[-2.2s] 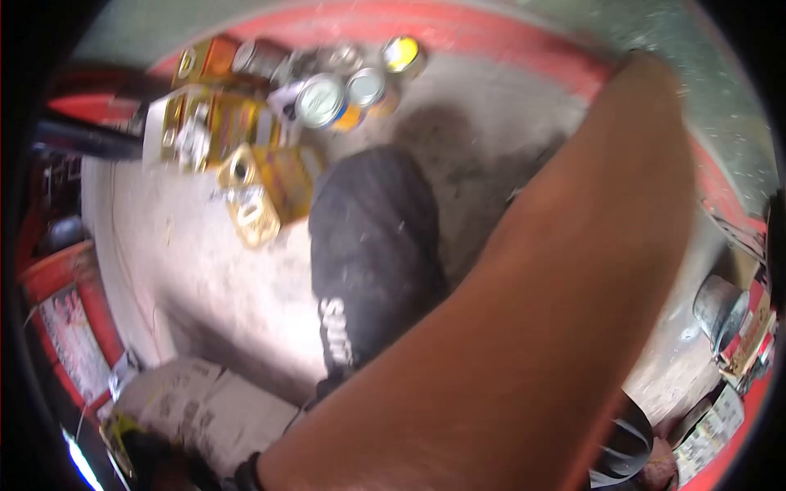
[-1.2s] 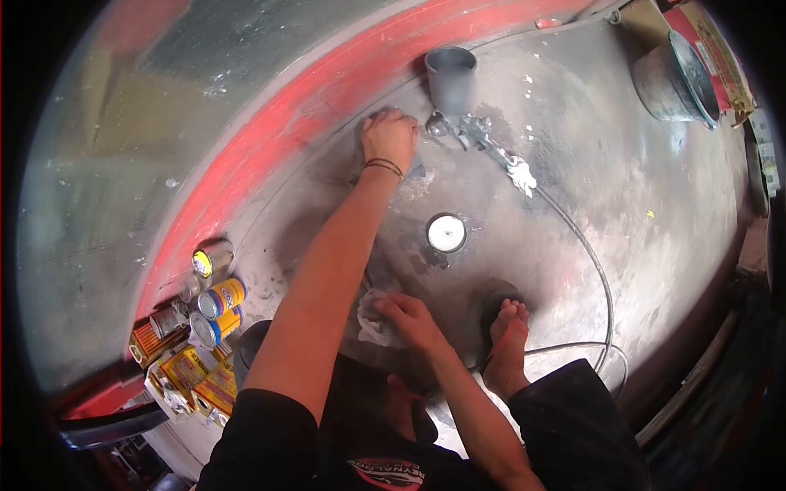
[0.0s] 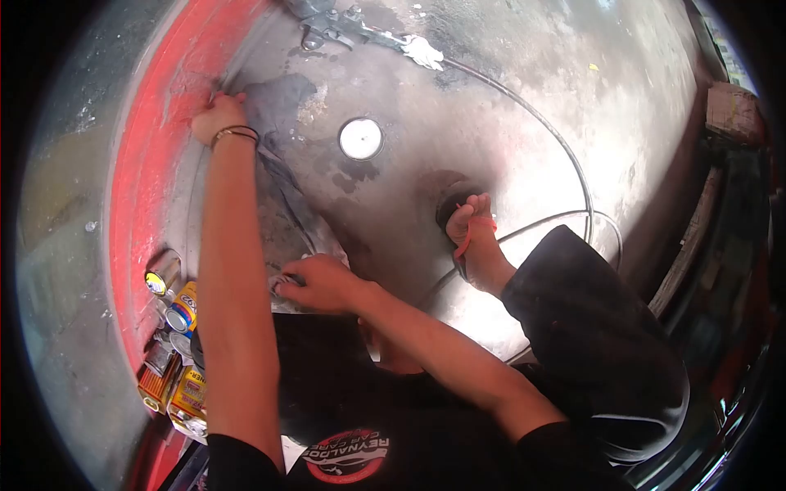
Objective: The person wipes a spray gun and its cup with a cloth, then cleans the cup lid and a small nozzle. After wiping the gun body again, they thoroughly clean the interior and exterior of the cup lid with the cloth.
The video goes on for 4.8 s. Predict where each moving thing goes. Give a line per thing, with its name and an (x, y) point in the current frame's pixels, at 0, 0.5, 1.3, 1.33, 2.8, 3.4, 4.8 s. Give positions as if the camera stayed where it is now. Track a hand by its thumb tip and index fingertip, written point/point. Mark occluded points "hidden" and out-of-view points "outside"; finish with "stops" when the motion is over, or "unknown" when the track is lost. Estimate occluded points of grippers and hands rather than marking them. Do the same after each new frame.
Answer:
round metal cup lid: (360, 137) (360, 137) (346, 134) (335, 131) (135, 200) (141, 248) (207, 277)
long grey cloth rag: (298, 268) (308, 272) (326, 220) (328, 218) (140, 212) (162, 267) (208, 291)
left hand: (228, 92)/(235, 91) (493, 223)/(482, 215) (356, 126)/(327, 111) (342, 115)/(320, 113) (106, 204)/(109, 176) (115, 274)/(125, 235) (183, 310)/(189, 272)
right hand: (283, 289)/(288, 283) (288, 307)/(291, 298) (341, 189)/(333, 197) (344, 180)/(335, 187) (158, 205)/(131, 200) (148, 249)/(123, 253) (198, 288)/(188, 297)

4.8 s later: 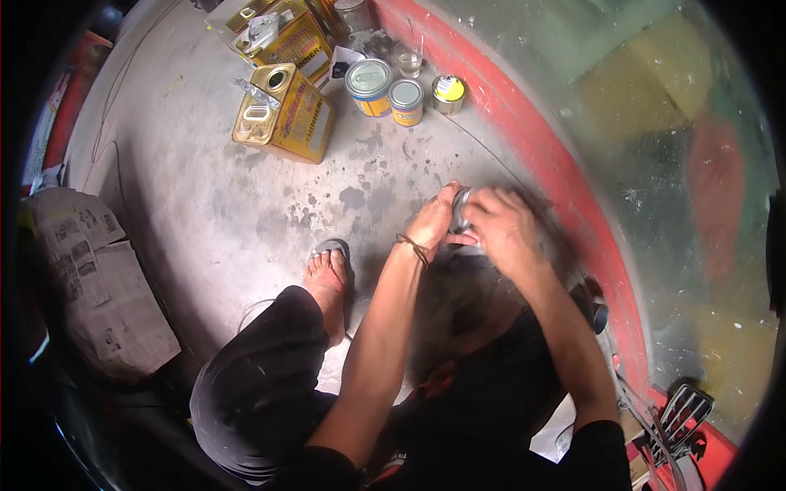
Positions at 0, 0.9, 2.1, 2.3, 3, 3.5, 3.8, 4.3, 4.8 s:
round metal cup lid: (461, 211) (443, 195) (461, 212) (482, 209) (508, 228) (502, 221) (498, 217) (505, 210) (497, 208)
long grey cloth rag: (470, 243) (466, 219) (475, 247) (493, 234) (524, 255) (489, 196) (506, 187) (512, 195) (495, 211)
left hand: (453, 181)/(472, 194) (418, 167)/(437, 173) (428, 171)/(473, 174) (448, 175)/(486, 185) (495, 193)/(519, 186) (467, 186)/(516, 185) (466, 187)/(509, 184) (467, 179)/(517, 178) (474, 187)/(513, 184)
right hand: (472, 227)/(472, 217) (456, 216)/(456, 198) (477, 235)/(486, 232) (491, 215)/(502, 218) (536, 194)/(530, 195) (489, 212)/(497, 175) (494, 204)/(501, 170) (516, 205)/(517, 177) (506, 218)/(498, 187)

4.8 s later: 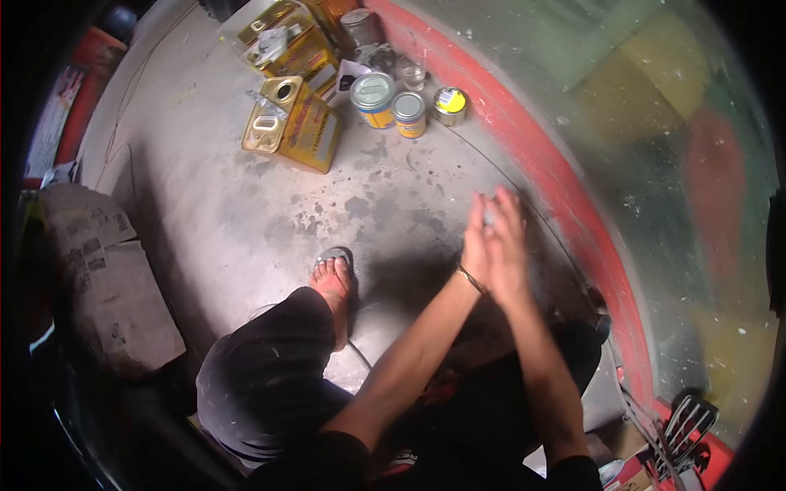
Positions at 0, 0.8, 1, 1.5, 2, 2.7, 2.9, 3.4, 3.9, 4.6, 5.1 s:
round metal cup lid: (494, 216) (485, 213) (500, 224) (486, 225) (474, 240) (468, 247) (463, 240) (465, 224) (460, 223) (447, 260) (439, 269)
long grey cloth rag: (490, 218) (522, 246) (503, 238) (503, 218) (492, 243) (519, 264) (518, 248) (480, 241) (497, 262) (485, 272) (453, 294)
left hand: (470, 195)/(510, 193) (449, 174)/(481, 189) (477, 177)/(497, 187) (470, 187)/(497, 201) (462, 208)/(494, 223) (456, 214)/(481, 232) (453, 213)/(476, 223) (446, 200)/(477, 211) (439, 198)/(476, 196) (450, 254)/(435, 250) (442, 264)/(423, 267)
right hand: (501, 225)/(493, 195) (546, 221)/(529, 215) (512, 220)/(500, 215) (494, 230)/(488, 213) (490, 257)/(480, 240) (478, 274)/(470, 250) (475, 257)/(478, 232) (473, 246)/(478, 235) (489, 229)/(496, 223) (470, 254)/(480, 250) (448, 266)/(455, 283)

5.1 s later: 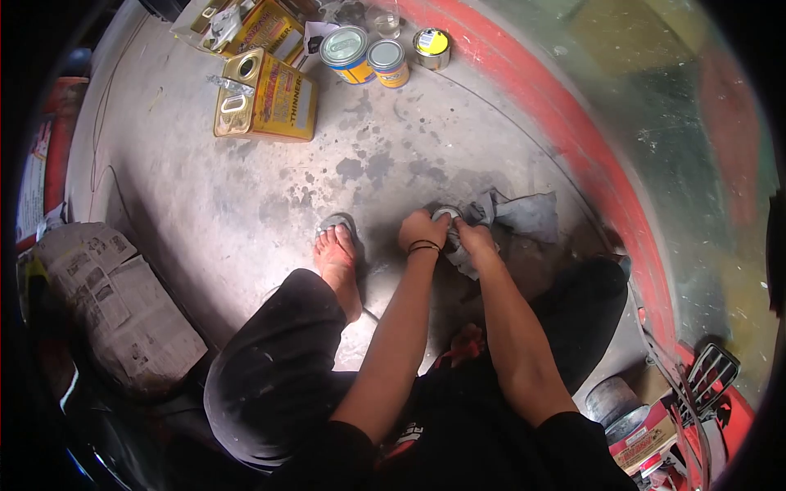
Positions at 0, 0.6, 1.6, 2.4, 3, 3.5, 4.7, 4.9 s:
round metal cup lid: (446, 221) (443, 222) (441, 229) hidden hidden hidden (492, 208) (490, 204)
long grey cloth rag: (464, 245) (462, 242) (462, 239) (463, 226) (484, 221) (453, 252) (498, 231) (497, 230)
left hand: (448, 215)/(428, 221) (448, 215)/(428, 224) (440, 222)/(415, 226) (437, 224)/(420, 228) (428, 224)/(418, 223) (435, 220)/(428, 219) (485, 202)/(480, 197) (480, 201)/(476, 198)
right hand: (455, 217)/(465, 233) (455, 216)/(468, 227) (446, 223)/(467, 232) (442, 219)/(467, 229) (449, 217)/(461, 228) (440, 217)/(452, 229) (494, 198)/(492, 192) (494, 194)/(492, 188)

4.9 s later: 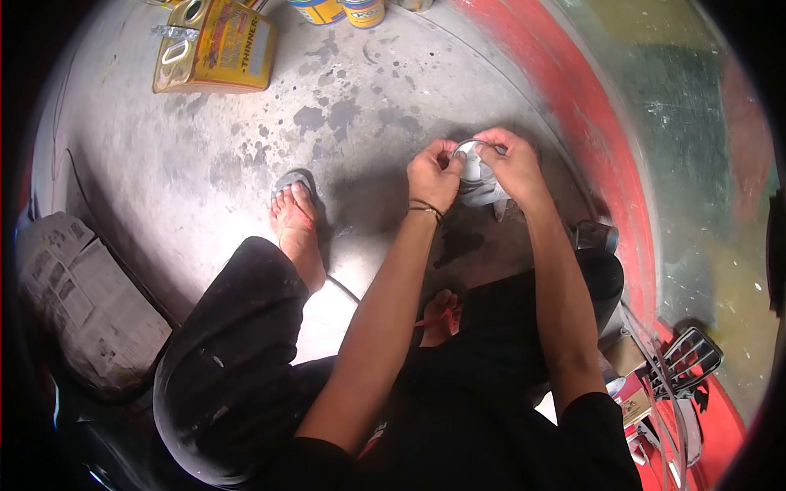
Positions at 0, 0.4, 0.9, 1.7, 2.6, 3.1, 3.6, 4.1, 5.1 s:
round metal cup lid: (474, 160) (470, 158) (463, 152) (439, 147) (478, 152) (514, 186) (482, 141) (513, 165) (564, 208)
long grey cloth rag: (480, 189) (480, 187) (478, 188) (441, 154) (509, 166) (550, 176) (558, 223) (515, 172) (552, 251)
left hand: (463, 156)/(458, 152) (465, 148)/(461, 142) (451, 147)/(447, 136) (422, 106)/(427, 97) (416, 101)/(507, 94) (522, 105)/(552, 117) (502, 81)/(532, 103) (509, 123)/(551, 179) (582, 154)/(591, 178)
right hand: (479, 148)/(477, 141) (471, 146)/(472, 140) (469, 140)/(469, 131) (433, 155)/(436, 133) (468, 113)/(468, 77) (571, 79)/(547, 78) (510, 124)/(519, 101) (488, 187)/(523, 161) (604, 230)/(596, 234)

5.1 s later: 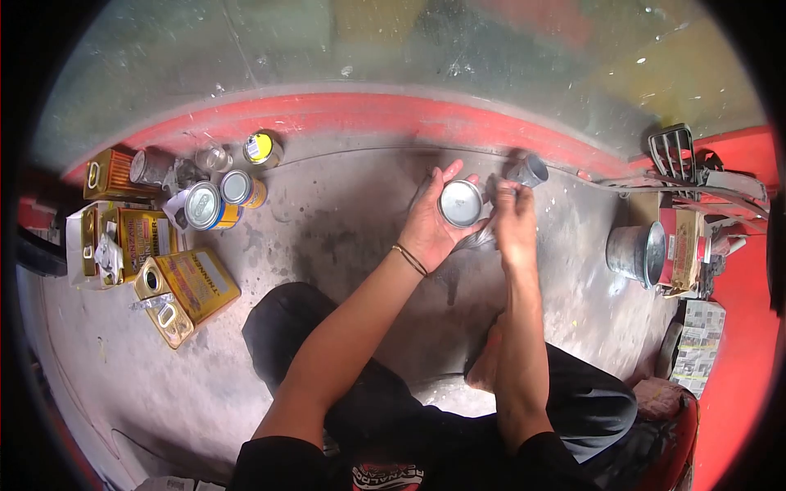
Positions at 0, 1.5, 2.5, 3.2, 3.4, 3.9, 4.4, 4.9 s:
round metal cup lid: (461, 203) (481, 188) (409, 203) (441, 234) (443, 231) (511, 205) (516, 238) (419, 226)
long grey cloth rag: (488, 227) (460, 235) (384, 247) (434, 266) (434, 261) (472, 234) (489, 260) (458, 240)
long thin screwdriver: hidden hidden hidden (183, 298) (216, 346) (311, 441) (370, 200) hidden
left hand: (433, 167)/(460, 165) (457, 169)/(477, 164) (371, 166)/(389, 170) (181, 311)/(179, 313) (198, 300)/(190, 299) (316, 448)/(309, 445) (334, 235)/(330, 219) (358, 157)/(423, 162)
right hand: (499, 182)/(503, 186) (470, 204)/(463, 189) (385, 214)/(393, 187) (453, 225)/(442, 217) (458, 225)/(450, 210) (536, 204)/(526, 194) (533, 228)/(525, 223) (411, 224)/(417, 213)

